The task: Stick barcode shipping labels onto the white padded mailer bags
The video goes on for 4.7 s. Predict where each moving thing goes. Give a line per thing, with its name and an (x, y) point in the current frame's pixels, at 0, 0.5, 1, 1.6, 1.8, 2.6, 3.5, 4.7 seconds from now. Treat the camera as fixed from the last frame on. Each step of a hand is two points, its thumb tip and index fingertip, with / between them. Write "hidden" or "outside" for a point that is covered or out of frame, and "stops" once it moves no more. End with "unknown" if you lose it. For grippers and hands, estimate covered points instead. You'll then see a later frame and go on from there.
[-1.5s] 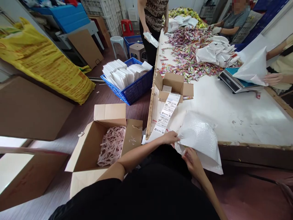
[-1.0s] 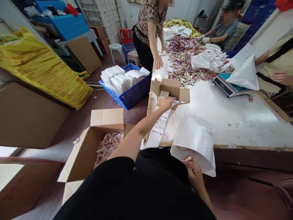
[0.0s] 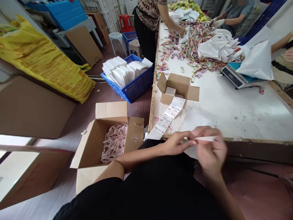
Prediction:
white padded mailer bag: (198, 123) (197, 135) (198, 134) (197, 131) (197, 130) (201, 130) (201, 130) hidden
strip of barcode shipping labels: (169, 115) (169, 115) (169, 115) (169, 115) (171, 113) (171, 113) (168, 113) (179, 110)
thin adhesive backing strip: (202, 139) (111, 127) hidden hidden hidden hidden hidden hidden
left hand: (196, 146)/(200, 139) (106, 131)/(109, 130) (164, 132)/(175, 128) (182, 131)/(179, 128) (175, 123)/(171, 117) (177, 131)/(180, 134) (166, 120)/(167, 123) (169, 121)/(167, 117)
right hand: (203, 139)/(205, 141) (218, 152)/(216, 150) (210, 157)/(205, 148) (212, 144)/(214, 150) (213, 145)/(214, 149) (184, 138)/(180, 136) (185, 132)/(184, 124) (241, 149)/(238, 147)

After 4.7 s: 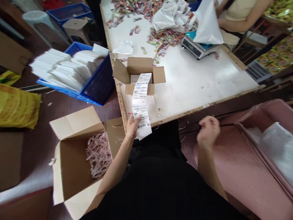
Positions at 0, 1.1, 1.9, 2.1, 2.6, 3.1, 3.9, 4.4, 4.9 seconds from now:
white padded mailer bag: (208, 28) (208, 28) (208, 28) (208, 28) (208, 28) (205, 81) (189, 108) (184, 108) (182, 112)
strip of barcode shipping labels: (141, 104) (140, 109) (140, 111) (140, 111) (139, 111) (142, 110) (146, 108) stops
left hand: (142, 115)/(140, 112) (143, 115)/(145, 117) (143, 117)/(145, 118) (141, 117)/(144, 118) (139, 116)/(140, 117) (138, 116)/(138, 116) (171, 113)/(166, 111) (171, 127)/(168, 132) (168, 123)/(169, 128)
right hand: (208, 117)/(206, 116) (148, 126)/(147, 123) (151, 126)/(149, 123) (153, 125)/(151, 122) (183, 104)/(187, 101) (209, 71)/(204, 78) (203, 120)/(198, 119) (179, 118)/(179, 118) (168, 129)/(170, 130)

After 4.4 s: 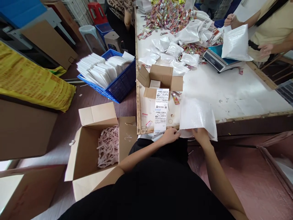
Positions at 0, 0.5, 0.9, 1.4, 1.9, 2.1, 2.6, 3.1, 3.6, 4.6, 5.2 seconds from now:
white padded mailer bag: (198, 116) (194, 120) (192, 121) (194, 121) (195, 123) (195, 122) (196, 118) (194, 121) (185, 118) (185, 118) (183, 115)
strip of barcode shipping labels: (161, 111) (161, 111) (161, 111) (161, 111) (161, 111) (161, 111) (161, 111) (160, 108) (154, 111) (147, 111) (156, 111)
thin adhesive backing strip: hidden hidden (215, 154) (177, 148) (102, 133) (108, 134) hidden hidden hidden hidden hidden
barcode shipping label: hidden hidden hidden hidden hidden hidden hidden hidden (158, 121) (183, 119) (177, 114)
left hand: (180, 133)/(177, 137) (179, 129)/(178, 134) (177, 130)/(174, 133) (186, 147)/(188, 146) (101, 135)/(86, 128) (133, 124)/(132, 111) (179, 123)/(176, 129) (170, 117)/(168, 111) (157, 108)/(157, 109) (150, 109)/(150, 110) (158, 112)/(157, 113)
right hand: (191, 126)/(190, 127) (178, 135)/(179, 136) (230, 158)/(228, 162) (180, 142)/(179, 144) (211, 138)/(216, 127) (210, 139)/(205, 130) (215, 132)/(214, 137) (207, 126)/(202, 124) (165, 135)/(170, 123) (179, 112)/(180, 109) (193, 121)/(199, 125)

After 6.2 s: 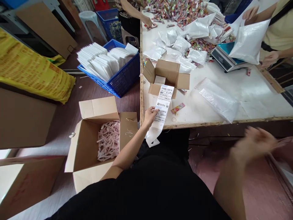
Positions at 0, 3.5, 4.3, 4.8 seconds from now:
white padded mailer bag: (218, 100) (189, 129) (187, 118) (182, 119)
strip of barcode shipping labels: (162, 109) (157, 104) stops
thin adhesive backing strip: hidden (222, 149) (177, 150) (113, 147)
left hand: (160, 109)/(158, 110) (165, 126)/(170, 125) (166, 115)/(162, 110) (117, 137)/(116, 136)

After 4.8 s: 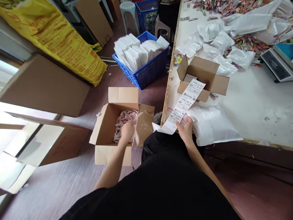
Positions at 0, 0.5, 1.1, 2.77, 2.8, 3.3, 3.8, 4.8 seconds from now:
white padded mailer bag: outside outside outside outside outside outside (281, 105) (258, 132)
strip of barcode shipping labels: (184, 104) (178, 103) (175, 122) (181, 124) (181, 125) (183, 126) (177, 115) (177, 118)
thin adhesive backing strip: (136, 133) (150, 121) stops
left hand: (139, 124)/(138, 123) (166, 130)/(160, 123) (176, 118)/(179, 120) (181, 127)/(178, 110) (181, 127)/(178, 110) (183, 125)/(182, 110) (177, 114)/(172, 98) (178, 117)/(167, 102)
right hand: (177, 121)/(185, 115) (174, 121)/(182, 116) (180, 134)/(178, 133) unknown

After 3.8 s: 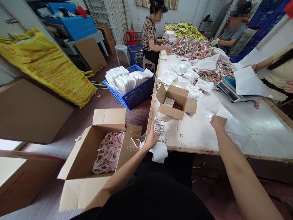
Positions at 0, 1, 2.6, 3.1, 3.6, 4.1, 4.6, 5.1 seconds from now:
white padded mailer bag: (229, 124) (206, 147) (200, 150) (202, 144) (197, 142) stops
strip of barcode shipping labels: (160, 136) (160, 138) (161, 134) (161, 134) (160, 140) (171, 156) (147, 131) (153, 133)
thin adhesive backing strip: hidden hidden hidden hidden (193, 175) (216, 169) (270, 153) hidden
barcode shipping label: hidden hidden hidden hidden hidden (172, 152) (232, 163) (194, 137)
left hand: (160, 135)/(155, 120) (161, 138)/(151, 124) (172, 148)/(183, 143) (181, 140)/(176, 146) (163, 133)/(158, 129) unknown
right hand: (210, 119)/(211, 118) (193, 157)/(193, 154) (227, 178)/(230, 165) (222, 164)/(220, 169) (206, 164)/(202, 169) (178, 154)/(178, 147) (246, 138)/(248, 139) (231, 133)/(243, 123)

